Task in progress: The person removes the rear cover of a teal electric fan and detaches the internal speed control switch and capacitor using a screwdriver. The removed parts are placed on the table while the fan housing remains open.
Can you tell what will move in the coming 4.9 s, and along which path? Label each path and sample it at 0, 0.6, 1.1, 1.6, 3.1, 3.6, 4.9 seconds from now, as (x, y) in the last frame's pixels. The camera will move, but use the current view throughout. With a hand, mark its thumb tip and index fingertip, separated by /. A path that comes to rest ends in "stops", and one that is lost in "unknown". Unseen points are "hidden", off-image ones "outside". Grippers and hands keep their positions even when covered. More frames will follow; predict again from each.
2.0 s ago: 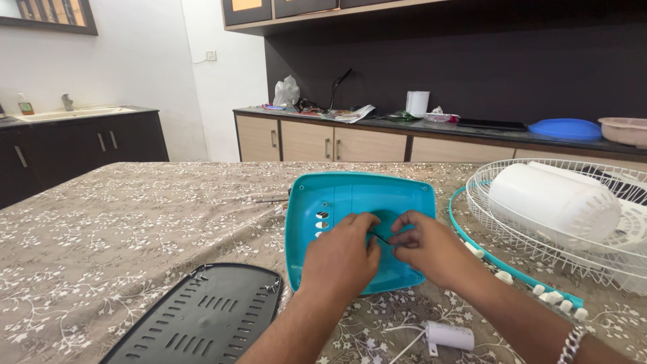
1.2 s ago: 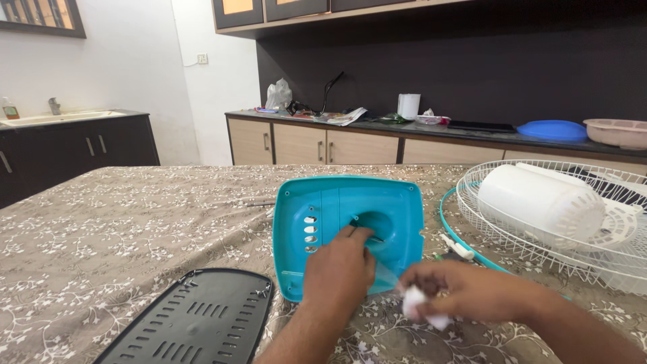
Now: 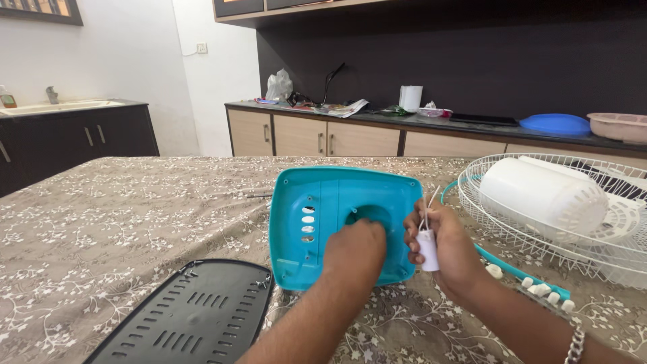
teal fan base housing: (344, 224) (335, 228) (337, 227) (337, 229) (330, 227) (335, 228) (334, 230)
white cylindrical capacitor: (428, 251) (418, 271) (410, 288) (391, 287) (376, 281) (377, 273) (378, 270)
left hand: (371, 241)/(371, 244) (367, 233)/(366, 230) (369, 224)/(368, 222) (353, 231)/(350, 224) (342, 232)/(345, 229) (344, 229)/(345, 230) (341, 236)/(345, 232)
right hand: (428, 207)/(421, 221) (392, 246)/(409, 253) (387, 238)/(381, 229) (375, 233)/(368, 228) (357, 229)/(346, 243) (354, 230)/(354, 237) (356, 230)/(357, 235)

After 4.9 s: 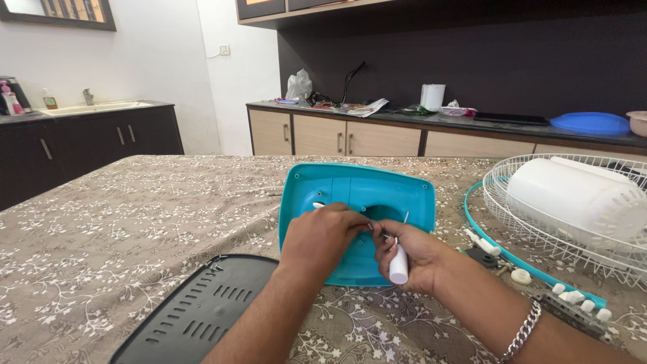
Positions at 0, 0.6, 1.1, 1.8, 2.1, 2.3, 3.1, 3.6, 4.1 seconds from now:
white cylindrical capacitor: (398, 264) (392, 270) (394, 267) (391, 272) (393, 268) (393, 268) (395, 268) (391, 272) (387, 277)
left hand: (363, 229)/(366, 225) (365, 219)/(353, 226) (358, 230)/(366, 219) (365, 226)/(358, 227) (358, 224)/(361, 219) (354, 218)/(362, 216) (358, 224)/(365, 224) (362, 220)/(362, 221) (357, 217)/(356, 219)

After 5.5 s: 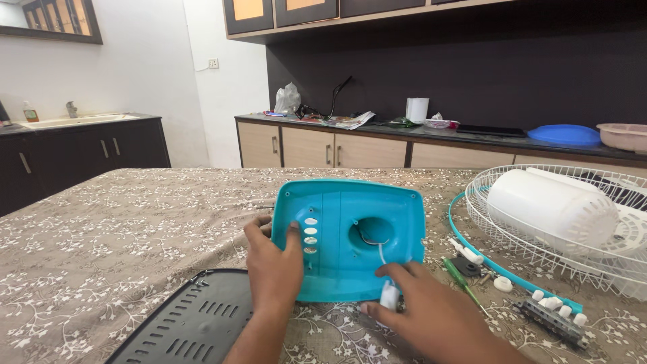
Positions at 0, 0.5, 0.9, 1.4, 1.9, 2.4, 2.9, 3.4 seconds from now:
teal fan base housing: (349, 240) (356, 237) (350, 239) (350, 242) (354, 250) (355, 255) (351, 260) (347, 247)
white cylindrical capacitor: (389, 296) (390, 297) (389, 317) stops
left hand: (293, 224)/(269, 221) (352, 224)/(340, 210) (378, 250)/(378, 248) (252, 192)/(245, 196) (318, 240)/(319, 207) (287, 222)/(279, 186) (272, 203)/(259, 197) (291, 184)/(289, 222)
right hand: (368, 311)/(382, 277) (371, 310)/(372, 278) (372, 310)/(382, 287) (401, 233)/(437, 206) (405, 233)/(410, 203) (403, 236)/(408, 212) (400, 236)/(408, 207) (400, 237)/(414, 214)

